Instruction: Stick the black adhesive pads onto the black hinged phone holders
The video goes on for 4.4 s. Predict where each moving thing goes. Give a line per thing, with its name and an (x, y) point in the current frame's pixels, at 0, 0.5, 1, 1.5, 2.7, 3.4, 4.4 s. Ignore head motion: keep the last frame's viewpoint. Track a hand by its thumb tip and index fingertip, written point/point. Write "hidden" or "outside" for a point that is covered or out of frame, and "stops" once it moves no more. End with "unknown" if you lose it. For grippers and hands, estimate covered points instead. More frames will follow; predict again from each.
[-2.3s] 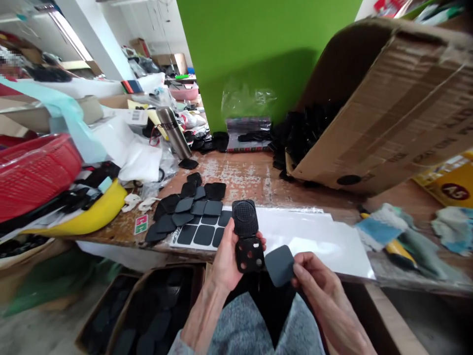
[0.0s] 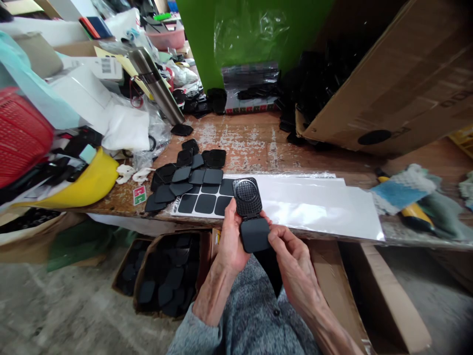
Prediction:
left hand: (237, 200)/(261, 208) (236, 201)/(261, 209) (236, 202)/(261, 210) (233, 201)/(260, 208) (232, 201)/(255, 204) (233, 199)/(256, 203) (228, 198)/(253, 204)
right hand: (273, 233)/(270, 237) (270, 235)/(270, 239) (270, 235)/(271, 240) (272, 232)/(271, 241) (269, 232)/(265, 237) (270, 232)/(265, 233) (268, 236)/(262, 225)

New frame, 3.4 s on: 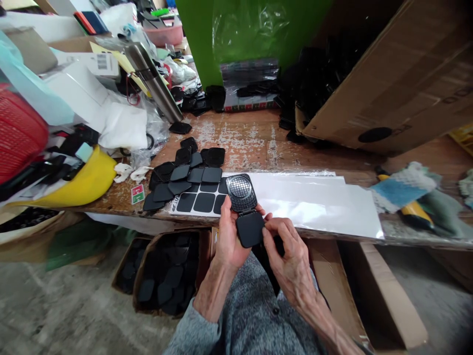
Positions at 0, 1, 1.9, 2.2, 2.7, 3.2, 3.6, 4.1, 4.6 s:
black hinged phone holder: (245, 210) (242, 209) (242, 208) (242, 208) (251, 211) (255, 206) (259, 216) (227, 276) (208, 321)
black square adhesive pad: (250, 229) (249, 226) (249, 225) (248, 225) (254, 231) (257, 225) (262, 235) (232, 296) (220, 340)
left hand: (232, 198)/(255, 202) (226, 197)/(252, 202) (227, 195)/(252, 199) (226, 196)/(251, 199) (236, 194)/(256, 198) (253, 205)/(260, 206) (261, 236)/(262, 226) (225, 287)/(231, 278) (211, 308)/(214, 293)
right hand: (269, 231)/(264, 232) (267, 235)/(261, 224) (269, 229)/(261, 213) (264, 234)/(259, 211) (268, 220)/(262, 228) (264, 226)/(262, 223) (268, 242)/(265, 231) (232, 295)/(232, 282) (227, 347)/(226, 326)

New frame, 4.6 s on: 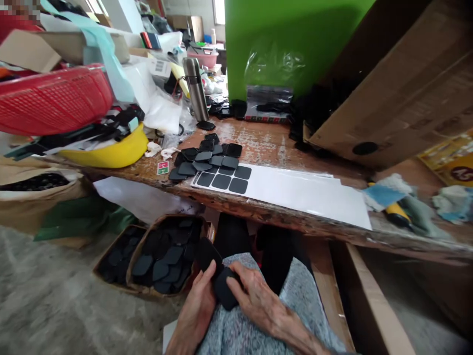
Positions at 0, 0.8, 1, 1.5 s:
black hinged phone holder: (217, 271) (229, 268) (230, 266) (234, 264)
black square adhesive pad: (226, 288) (235, 289) (235, 287) (239, 285)
left hand: (219, 264)/(221, 255) (229, 260)/(231, 253) stops
right hand: (235, 286)/(234, 275) (245, 286)/(240, 280) stops

